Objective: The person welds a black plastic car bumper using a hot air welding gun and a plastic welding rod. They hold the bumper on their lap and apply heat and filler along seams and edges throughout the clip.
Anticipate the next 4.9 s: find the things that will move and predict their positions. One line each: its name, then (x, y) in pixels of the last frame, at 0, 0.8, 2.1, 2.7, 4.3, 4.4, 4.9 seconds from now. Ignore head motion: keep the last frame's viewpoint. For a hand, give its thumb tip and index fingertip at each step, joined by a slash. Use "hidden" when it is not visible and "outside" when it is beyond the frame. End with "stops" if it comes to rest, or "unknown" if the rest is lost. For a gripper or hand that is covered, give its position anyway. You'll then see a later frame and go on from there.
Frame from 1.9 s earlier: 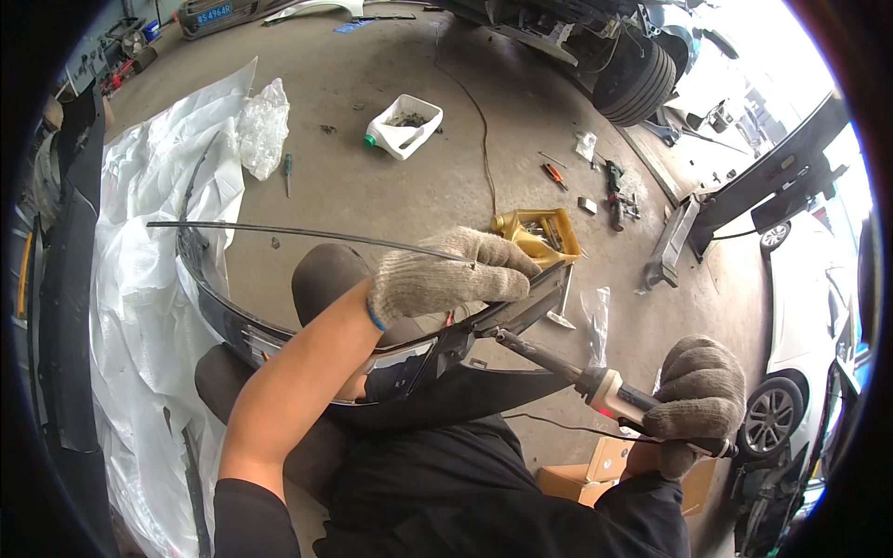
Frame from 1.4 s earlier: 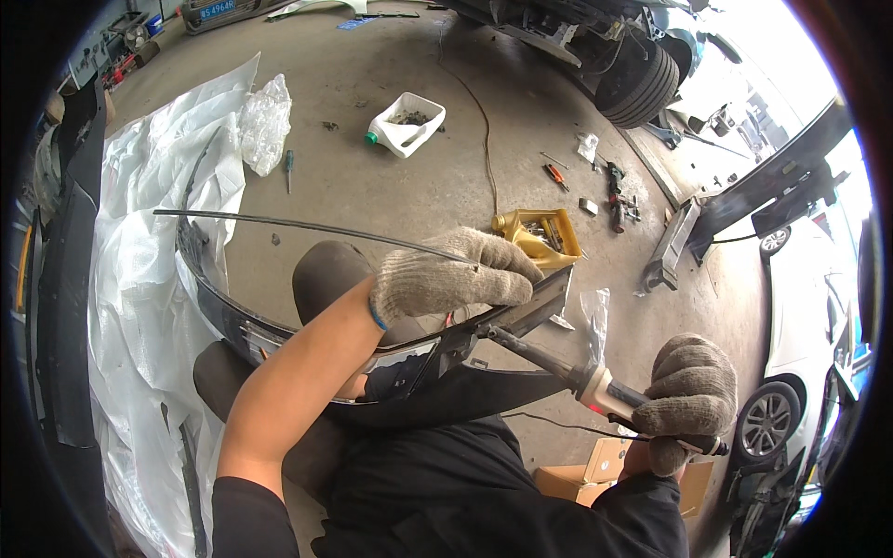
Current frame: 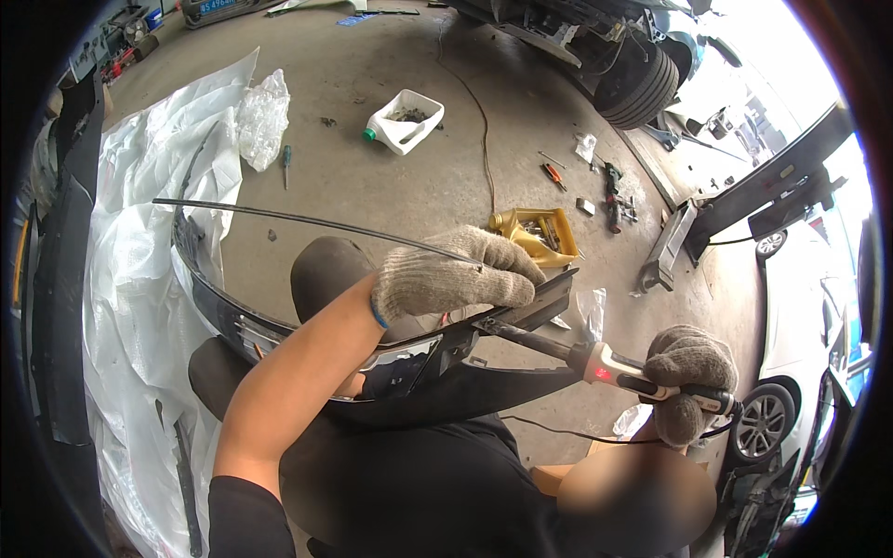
right hand: (672, 417)/(655, 361) (665, 400)/(656, 361) (669, 410)/(666, 364) (686, 380)/(672, 334) (684, 381)/(667, 331) (682, 381)/(668, 332) (697, 373)/(677, 340)

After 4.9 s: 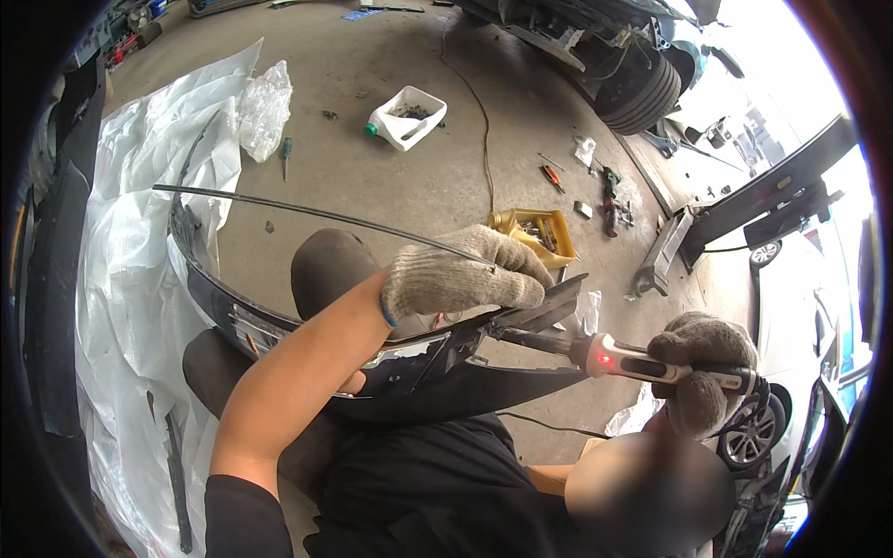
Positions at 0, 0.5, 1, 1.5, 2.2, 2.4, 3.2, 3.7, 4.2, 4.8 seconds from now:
right hand: (699, 369)/(679, 338) (696, 363)/(674, 347) (684, 383)/(673, 346) (683, 381)/(671, 348) (657, 408)/(666, 360) (659, 398)/(665, 358) (667, 385)/(669, 349) (678, 380)/(675, 346) (671, 389)/(672, 337) (688, 380)/(681, 342)

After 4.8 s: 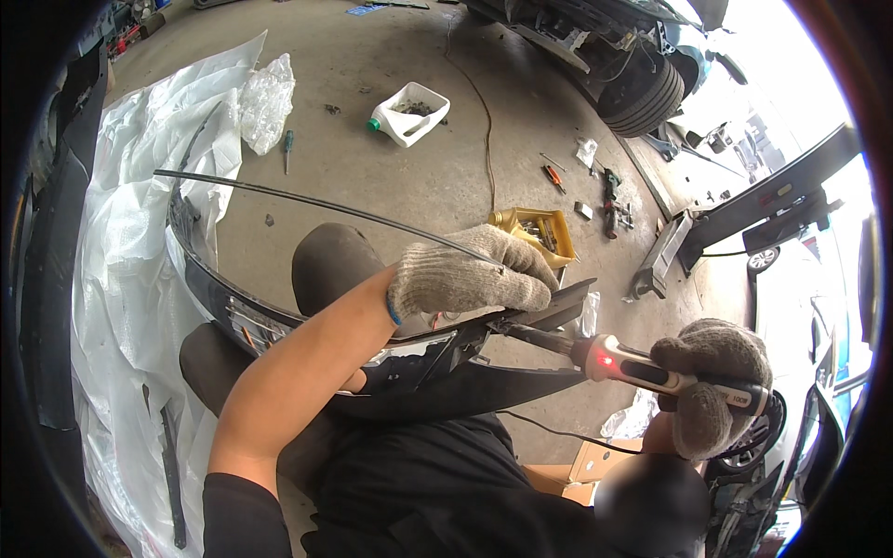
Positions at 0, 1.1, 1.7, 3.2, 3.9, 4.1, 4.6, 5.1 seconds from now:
plastic welding gun: (611, 360) (622, 354) (653, 366) (609, 405) (575, 402) (574, 402) (594, 402) (595, 391)
thin black plastic welding rod: (350, 211) (356, 210) (349, 210) (319, 436) (347, 399) (343, 405) (331, 410) (331, 413)
black plastic car bumper: (389, 370) (394, 368) (402, 347) stops
left hand: (544, 302)/(549, 289) (545, 306)/(548, 289) (543, 276)/(549, 277) (378, 396)/(398, 364) (378, 397)/(398, 374) (376, 401)/(402, 376) (368, 386)/(383, 357) (382, 377)/(395, 347)
right hand: (695, 383)/(688, 346) (708, 369)/(700, 331) (706, 405)/(709, 377) (669, 441)/(654, 411) (595, 435)/(598, 412) (596, 434)/(601, 408) (644, 441)/(629, 408) (657, 433)/(633, 401)

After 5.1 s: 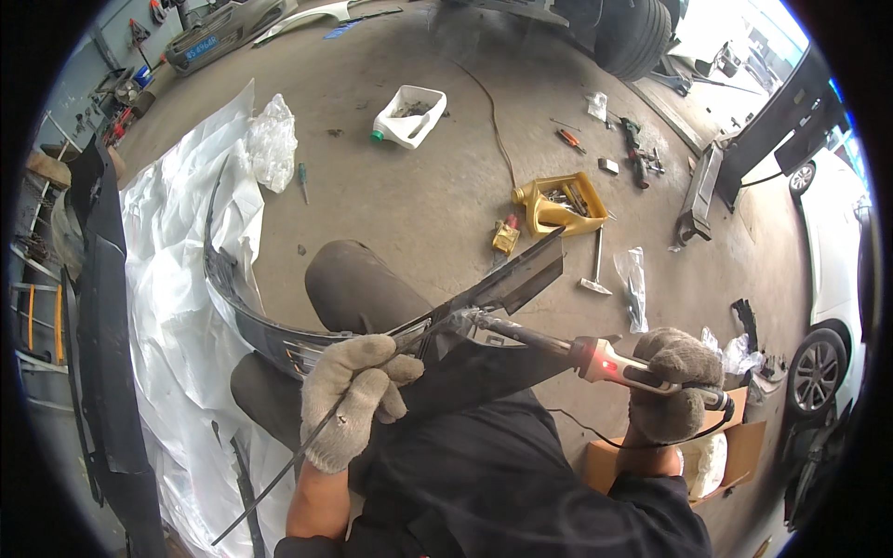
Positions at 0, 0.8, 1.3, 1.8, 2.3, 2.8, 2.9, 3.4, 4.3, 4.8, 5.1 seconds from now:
plastic welding gun: (597, 360) (597, 372) (590, 377) (590, 382) (582, 387) (576, 388) (576, 390) (564, 394) (558, 396) stops
left hand: (377, 374)/(383, 344) (391, 371)/(397, 346) stops
right hand: (673, 404)/(649, 365) (633, 428)/(650, 396) (621, 461)/(633, 402) (619, 447)/(630, 421) (609, 481)/(622, 424) (612, 487)/(617, 438) (608, 485)/(613, 437) (597, 478)/(607, 434) (597, 471)/(604, 435) stops

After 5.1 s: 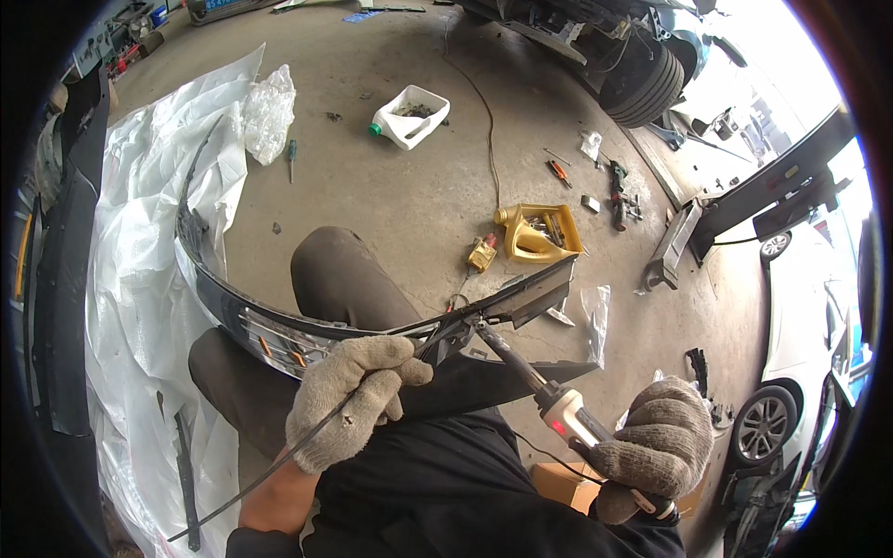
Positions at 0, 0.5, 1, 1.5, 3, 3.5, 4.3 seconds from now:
thin black plastic welding rod: (321, 423) (322, 424) (324, 423) (321, 427) (323, 430) (324, 430) (297, 384)
left hand: (391, 375)/(403, 350) (393, 374)/(406, 349) (394, 374)/(406, 350) (393, 379)/(406, 351) (391, 382)/(409, 355) (391, 382)/(409, 356) (362, 327)/(380, 303)
right hand: (599, 477)/(612, 449) (601, 475)/(615, 447) (595, 485)/(610, 455) (581, 519)/(601, 462) (592, 485)/(605, 459) (592, 488)/(601, 460) (599, 484)/(625, 449)

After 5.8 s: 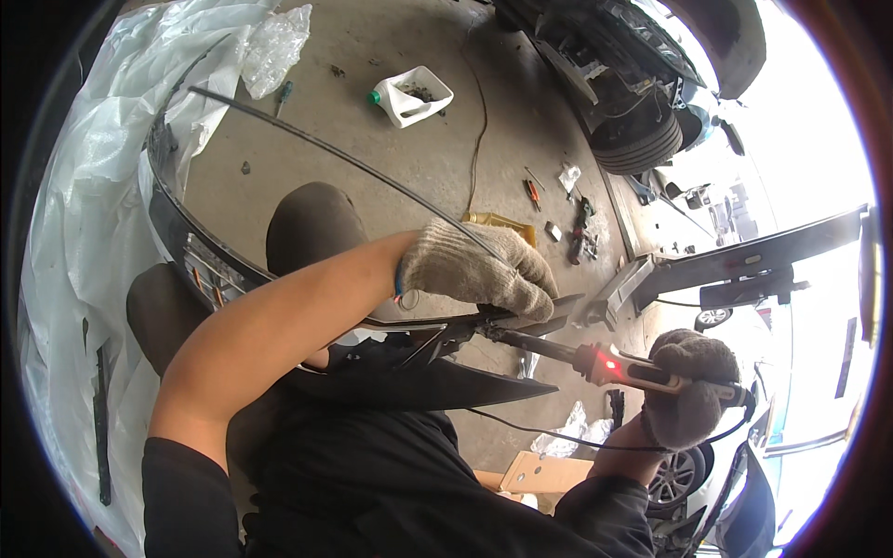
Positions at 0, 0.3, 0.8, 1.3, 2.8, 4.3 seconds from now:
plastic welding gun: (606, 365) (605, 364) (603, 369) (604, 371) (620, 386) (603, 373)
thin black plastic welding rod: (370, 172) (377, 165) (388, 150) stops
right hand: (694, 397)/(675, 356) (689, 395)/(675, 352) (681, 412)/(674, 357) (681, 417)/(670, 371) (686, 417)/(674, 382) (672, 410)/(667, 366)

